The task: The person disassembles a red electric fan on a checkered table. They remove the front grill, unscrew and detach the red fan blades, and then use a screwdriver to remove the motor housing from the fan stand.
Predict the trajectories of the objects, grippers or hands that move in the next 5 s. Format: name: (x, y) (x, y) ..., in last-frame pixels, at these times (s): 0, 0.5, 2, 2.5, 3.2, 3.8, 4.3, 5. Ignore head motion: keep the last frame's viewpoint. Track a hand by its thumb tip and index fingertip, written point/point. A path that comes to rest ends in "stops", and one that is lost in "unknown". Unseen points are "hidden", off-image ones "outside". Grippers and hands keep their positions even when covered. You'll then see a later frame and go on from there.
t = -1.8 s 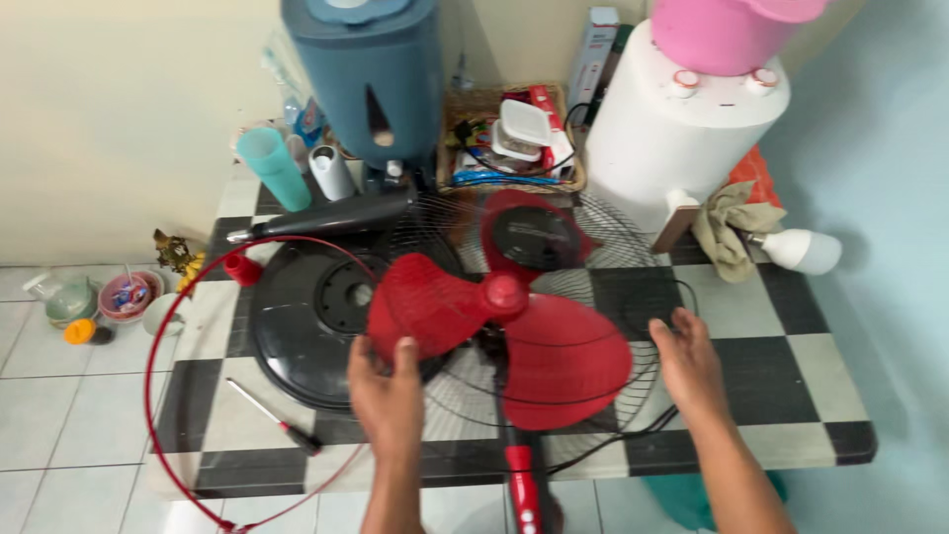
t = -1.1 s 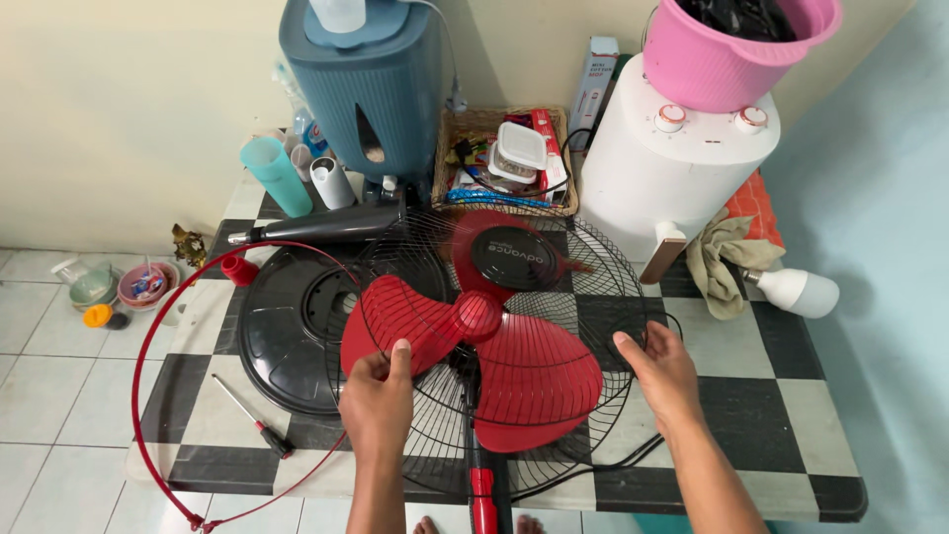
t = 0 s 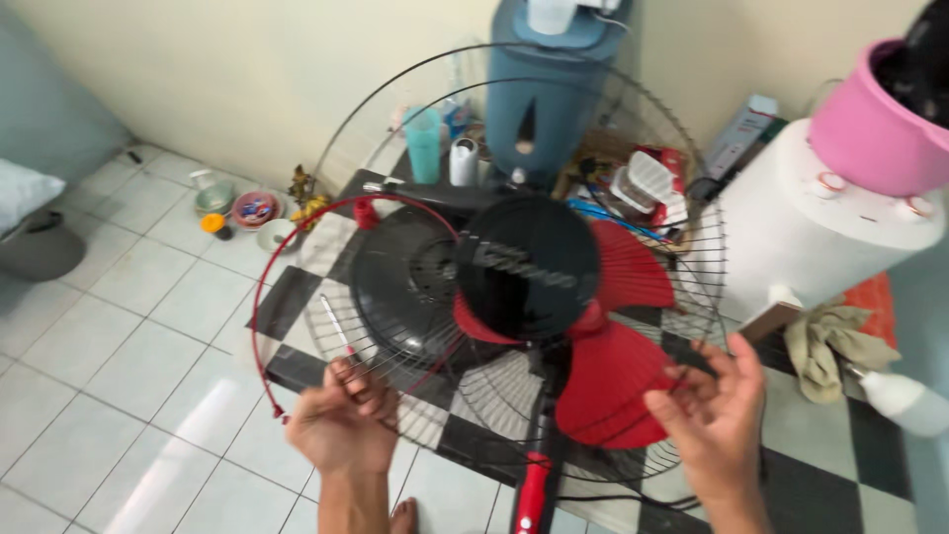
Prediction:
black wire front fan grill with logo badge: (525, 267) (270, 335) (388, 302) (378, 304) stops
left hand: (336, 387)/(339, 375) (139, 407)/(167, 401) (284, 309)/(274, 316) (292, 297)/(265, 285) (466, 329)/(462, 309) (572, 347)/(568, 346) (555, 319)/(568, 331) (556, 320)/(572, 331)
right hand: (654, 399)/(727, 338) (371, 417)/(437, 341) (443, 390)/(494, 373) (436, 420)/(470, 395) (547, 406)/(549, 408) (588, 315)/(597, 305) (576, 305)/(604, 303) (584, 312)/(596, 300)

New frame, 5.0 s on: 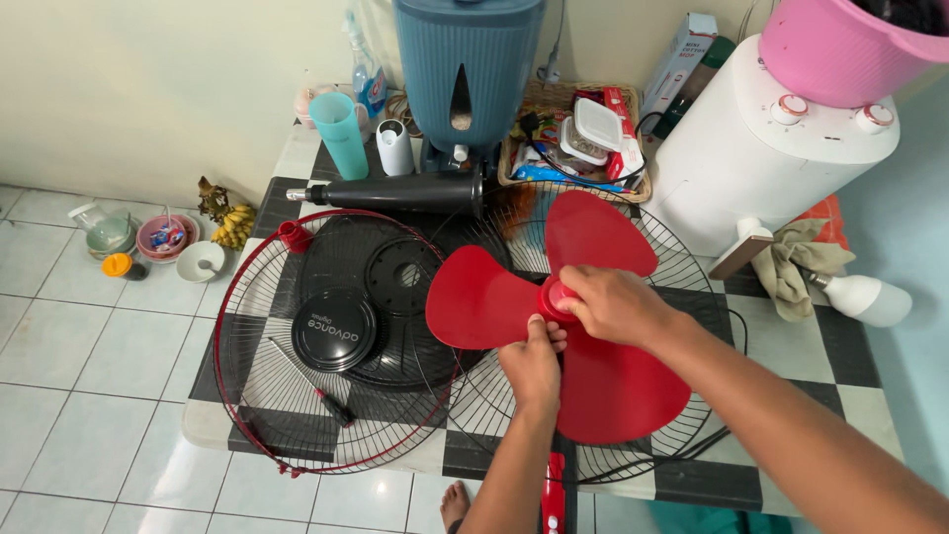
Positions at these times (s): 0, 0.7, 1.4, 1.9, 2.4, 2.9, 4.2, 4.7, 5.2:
left hand: (535, 315)/(554, 322) (537, 317)/(560, 325) (533, 320)/(542, 318) (537, 330)/(554, 329) (524, 335)/(539, 337) (481, 349)/(475, 344) (480, 353)/(477, 346) (482, 358)/(480, 347) (422, 503)/(440, 504)
right hand: (564, 302)/(574, 287) (552, 278)/(575, 292) (555, 292)/(581, 295) (554, 281)/(569, 297) (573, 293)/(567, 279) (562, 307)/(592, 297) (563, 297)/(590, 294) (559, 296)/(581, 290) (559, 303)/(570, 287)

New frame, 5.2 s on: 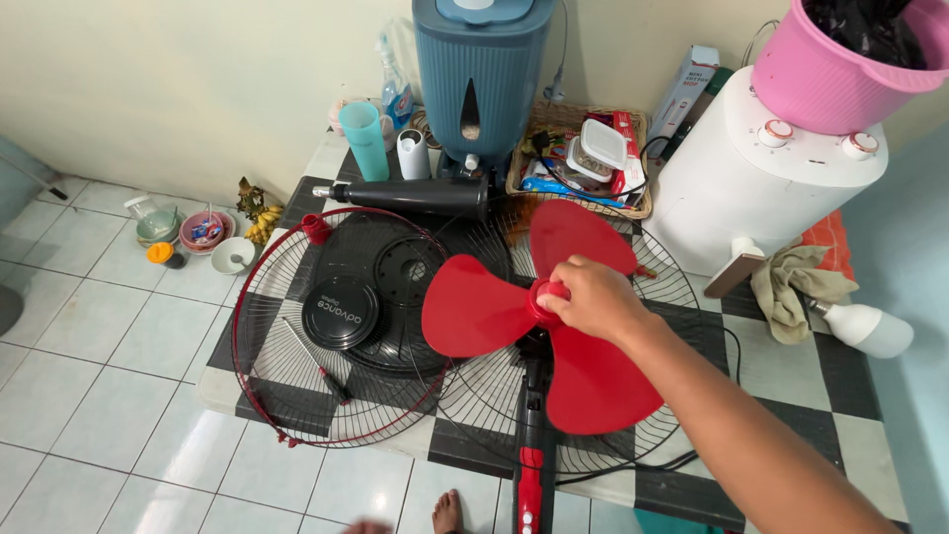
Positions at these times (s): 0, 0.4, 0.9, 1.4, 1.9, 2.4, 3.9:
left hand: (401, 483)/(419, 488) (470, 471)/(487, 491) (476, 466)/(494, 496) (477, 464)/(495, 503) (422, 410)/(439, 461) (408, 377)/(416, 372) (441, 365)/(432, 358)
right hand: (543, 301)/(556, 288) (551, 298)/(557, 284) (551, 305)/(555, 290) (545, 305)/(562, 289) (550, 302)/(556, 287) (561, 302)/(553, 284) (552, 300)/(576, 292)

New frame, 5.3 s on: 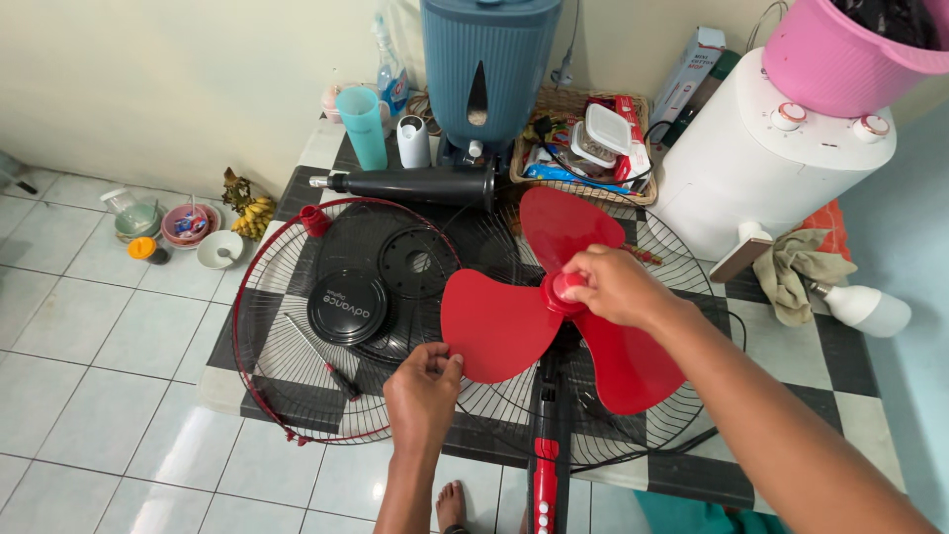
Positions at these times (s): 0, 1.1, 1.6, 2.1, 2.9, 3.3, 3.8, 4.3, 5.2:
small red blade cap nut: (569, 285) (566, 286) (564, 284) (566, 286) (567, 284) (567, 283) (639, 264) (776, 391) (820, 402)
left hand: (456, 358)/(447, 351) (437, 351)/(442, 348) (437, 350)/(442, 347) (438, 351)/(443, 348) (438, 352)/(442, 346) (439, 350)/(442, 346) (441, 353)/(438, 346) (527, 357)/(528, 344) (666, 454)/(678, 437)
right hand: (565, 290)/(565, 276) (586, 289)/(576, 278) (575, 295)/(555, 289) (586, 296)/(575, 277) (563, 286)/(581, 282) (569, 288)/(571, 272) (648, 256)/(636, 255) (784, 388)/(781, 388) (801, 387)/(808, 380)

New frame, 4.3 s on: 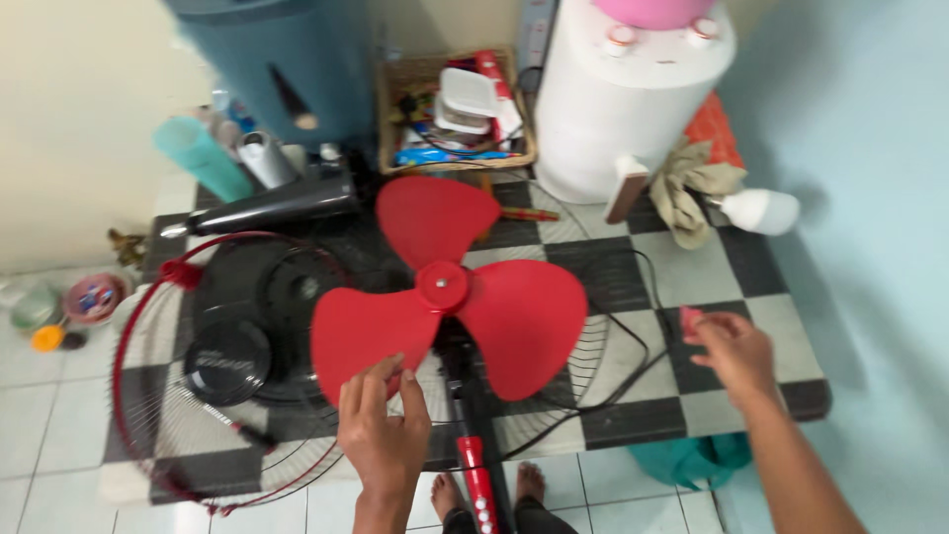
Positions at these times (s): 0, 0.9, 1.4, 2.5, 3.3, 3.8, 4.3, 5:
red three-blade fan propeller: (442, 286) (442, 286) (452, 290) (462, 291) (457, 295) (456, 291) (454, 281) (467, 280)
small red blade cap nut: (692, 323) (718, 331) (724, 361) stops
left hand: (403, 373)/(398, 360) (558, 433)/(561, 416) (399, 375)/(365, 346) (332, 394)/(299, 391) (449, 290)/(439, 278) (450, 279)/(438, 276) (446, 267)/(422, 261) (426, 283)/(419, 288)
right hand: (698, 319)/(699, 319) (706, 318)/(713, 308) (450, 339)/(451, 256) (459, 327)/(445, 265) (454, 286)/(476, 292) (456, 282)/(464, 284) (453, 277)/(469, 281) (458, 270)/(479, 282)

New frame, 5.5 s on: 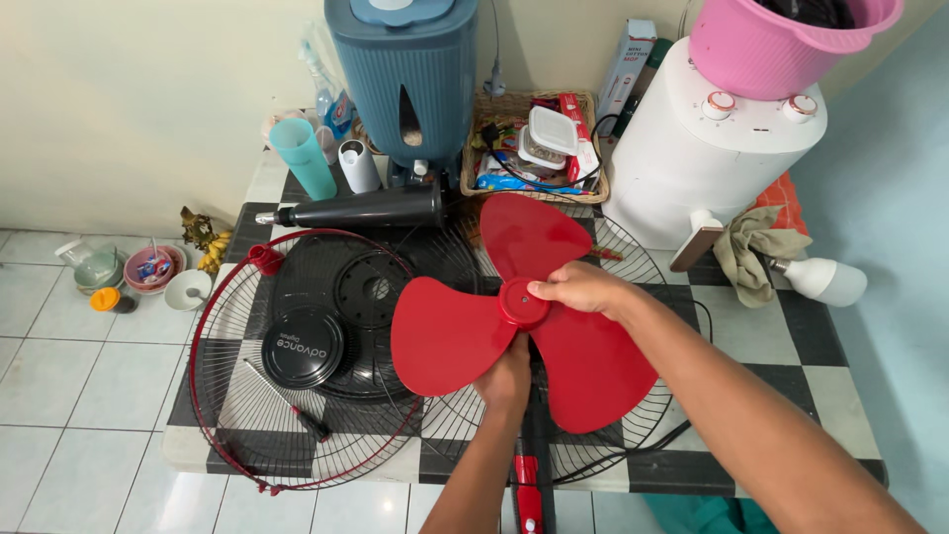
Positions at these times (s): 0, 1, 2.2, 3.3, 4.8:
red three-blade fan propeller: (523, 303) (533, 231) (865, 321) (748, 336) (765, 356)
left hand: (521, 326)/(514, 326) (532, 300)/(524, 324) (740, 390)/(733, 377) (472, 343)/(468, 333) (385, 352)/(393, 339)
right hand: (531, 289)/(540, 302) (537, 221)/(546, 236) (896, 336)/(863, 330) (779, 356)/(756, 359) (664, 339)/(677, 323)

